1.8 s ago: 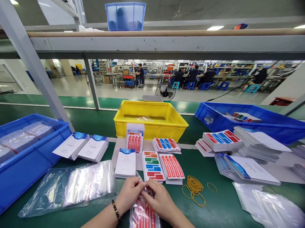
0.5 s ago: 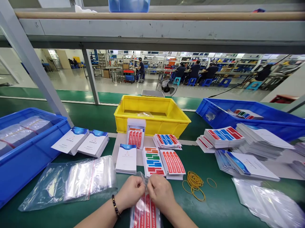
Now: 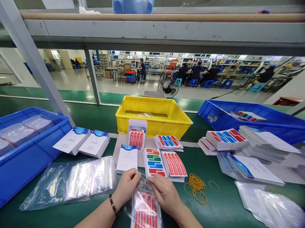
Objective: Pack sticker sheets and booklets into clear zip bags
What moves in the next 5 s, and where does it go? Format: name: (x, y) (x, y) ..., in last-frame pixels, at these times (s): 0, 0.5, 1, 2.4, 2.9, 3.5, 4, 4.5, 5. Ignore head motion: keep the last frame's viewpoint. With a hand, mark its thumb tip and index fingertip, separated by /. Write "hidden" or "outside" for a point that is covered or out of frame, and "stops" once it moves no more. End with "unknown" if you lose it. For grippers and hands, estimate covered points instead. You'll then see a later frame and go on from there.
clear zip bag: (144, 204) (147, 208) (145, 210) hidden (165, 211) stops
white and blue booklet: (127, 158) (127, 158) (126, 159) (147, 195) (147, 197) (148, 199) (148, 198) hidden hidden
multicolored sticker sheet: (154, 163) (154, 163) (154, 163) (151, 161) (147, 190) (146, 190) (146, 190) (139, 162) (147, 167)
red sticker sheet: (174, 164) (174, 164) (174, 164) (174, 164) (174, 164) (173, 163) (174, 162) (142, 180) (147, 189)
left hand: (141, 176)/(141, 181) (145, 196)/(146, 201) (151, 217)/(150, 222) (143, 172)/(153, 181) (145, 177)/(149, 179) (147, 177)/(149, 179) (145, 176)/(148, 178) (138, 166)/(147, 172) (147, 181)/(151, 182)
right hand: (152, 184)/(147, 183) (155, 179)/(156, 186) (131, 170)/(131, 170) (157, 177)/(151, 172) (165, 175)/(161, 174) (176, 174)/(174, 169) (183, 171)/(173, 165) (149, 192)/(141, 190) (161, 174)/(159, 163)

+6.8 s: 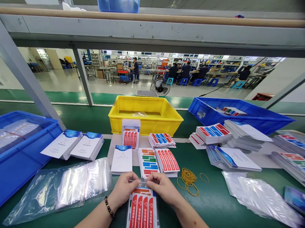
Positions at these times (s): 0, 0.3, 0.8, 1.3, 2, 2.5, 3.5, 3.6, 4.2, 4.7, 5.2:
clear zip bag: (142, 208) (142, 209) (142, 210) (142, 209) (143, 215) stops
clear zip bag: hidden hidden hidden hidden (93, 179) (90, 181) (135, 196) (135, 196) (130, 194) (137, 201) (142, 205)
left hand: (143, 180)/(138, 184) (143, 184)/(141, 188) (142, 185)/(141, 189) (139, 179)/(141, 178) (100, 181)/(98, 186) (98, 181)/(96, 185) (143, 177)/(139, 187) (143, 178)/(140, 187) (143, 184)/(139, 191) (137, 178)/(134, 185) (139, 189)/(136, 195)
right hand: (146, 183)/(148, 185) (143, 184)/(145, 188) (143, 184)/(146, 189) (146, 182)/(148, 187) (149, 175)/(149, 179) (148, 177)/(148, 183) (143, 187)/(137, 177) (143, 186)/(140, 185) (145, 184)/(148, 194) (142, 187)/(139, 180) (151, 188)/(159, 193)

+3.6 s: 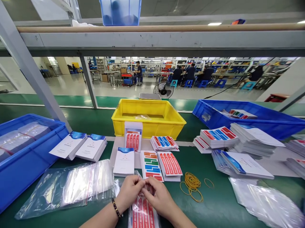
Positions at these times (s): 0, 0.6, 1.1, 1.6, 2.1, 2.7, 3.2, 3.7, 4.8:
clear zip bag: (136, 198) (131, 196) (138, 203) (143, 207) (142, 211) (135, 197) (130, 187) stops
white and blue booklet: (124, 161) (124, 161) (124, 161) (124, 161) (123, 162) (141, 196) (140, 209) (142, 212) hidden
multicolored sticker sheet: (152, 165) (152, 165) (152, 165) (152, 165) (152, 165) (152, 165) (152, 165) (149, 167) (136, 189)
left hand: (145, 181)/(141, 189) (144, 186)/(141, 193) (138, 180)/(136, 187) (140, 191)/(137, 197) (142, 209)/(139, 216) (137, 186)/(142, 184) (140, 203)/(147, 206) (140, 205)/(146, 210) (134, 171)/(145, 179)
right hand: (144, 189)/(142, 187) (146, 186)/(150, 196) (143, 190)/(140, 182) (153, 190)/(160, 197) (128, 174)/(125, 168) (156, 175)/(150, 175) (156, 180)/(147, 170) (156, 182)/(148, 171) (137, 209)/(134, 208)

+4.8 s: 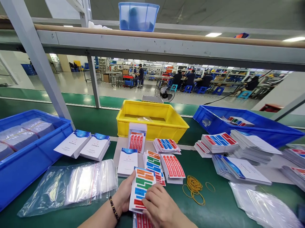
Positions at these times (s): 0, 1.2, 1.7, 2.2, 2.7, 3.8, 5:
clear zip bag: (142, 220) (142, 220) (142, 220) (142, 220) (151, 211) (150, 208) (151, 205)
multicolored sticker sheet: (142, 189) (145, 191) (143, 168) (147, 171) hidden hidden hidden
red sticker sheet: (173, 166) (172, 164) (144, 185) (148, 192) (154, 173) (149, 212) (154, 216)
left hand: (139, 172)/(150, 180) (142, 177)/(146, 180) (139, 171)/(145, 176) (147, 182)/(150, 185) (146, 192)/(151, 198) (146, 184)/(141, 188) (159, 222)/(167, 208)
right hand: (144, 209)/(141, 208) (178, 170)/(173, 168) (143, 201)/(138, 198) (155, 179)/(151, 173) (164, 169)/(162, 163) (152, 189)/(149, 182) (158, 174)/(155, 172)

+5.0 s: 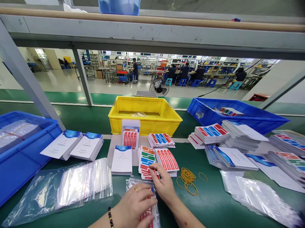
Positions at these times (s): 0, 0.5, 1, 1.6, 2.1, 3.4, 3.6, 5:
clear zip bag: (143, 203) (143, 212) (143, 212) (143, 212) (143, 212) (143, 212) (143, 212) hidden
clear zip bag: hidden hidden (92, 182) (126, 187) (135, 197) (139, 199) (143, 204) hidden
white and blue booklet: (122, 159) (122, 159) (122, 159) (122, 159) (122, 159) (122, 159) (122, 159) (148, 195)
left hand: (153, 218)/(160, 203) outside/(163, 206) (104, 202)/(118, 182) (137, 196)/(140, 195) (140, 175)/(139, 185) (134, 173)/(133, 183) (141, 188)/(143, 188) (139, 200)/(148, 190)
right hand: (152, 170)/(148, 168) (150, 171)/(146, 172) (151, 174)/(147, 175) (142, 183)/(133, 184) (145, 187)/(135, 173) (144, 185)/(141, 187) (147, 187)/(150, 194) (156, 166)/(150, 167)

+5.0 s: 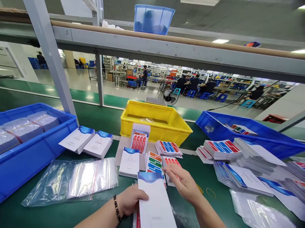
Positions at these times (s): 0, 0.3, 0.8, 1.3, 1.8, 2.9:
white and blue booklet: (155, 200) (158, 212) (158, 210) (145, 199) hidden hidden
multicolored sticker sheet: (154, 164) (152, 164) (154, 165) (150, 178) (148, 191) (149, 193)
left hand: (149, 202)/(158, 195) (154, 227)/outside (157, 222)/(163, 225) (142, 168)/(155, 175) (149, 179)/(152, 178) (149, 180)/(151, 182)
right hand: (167, 172)/(161, 173) (148, 173)/(148, 161) (152, 171)/(150, 170) (156, 192)/(147, 186) (152, 200)/(151, 194) (181, 175)/(174, 173)

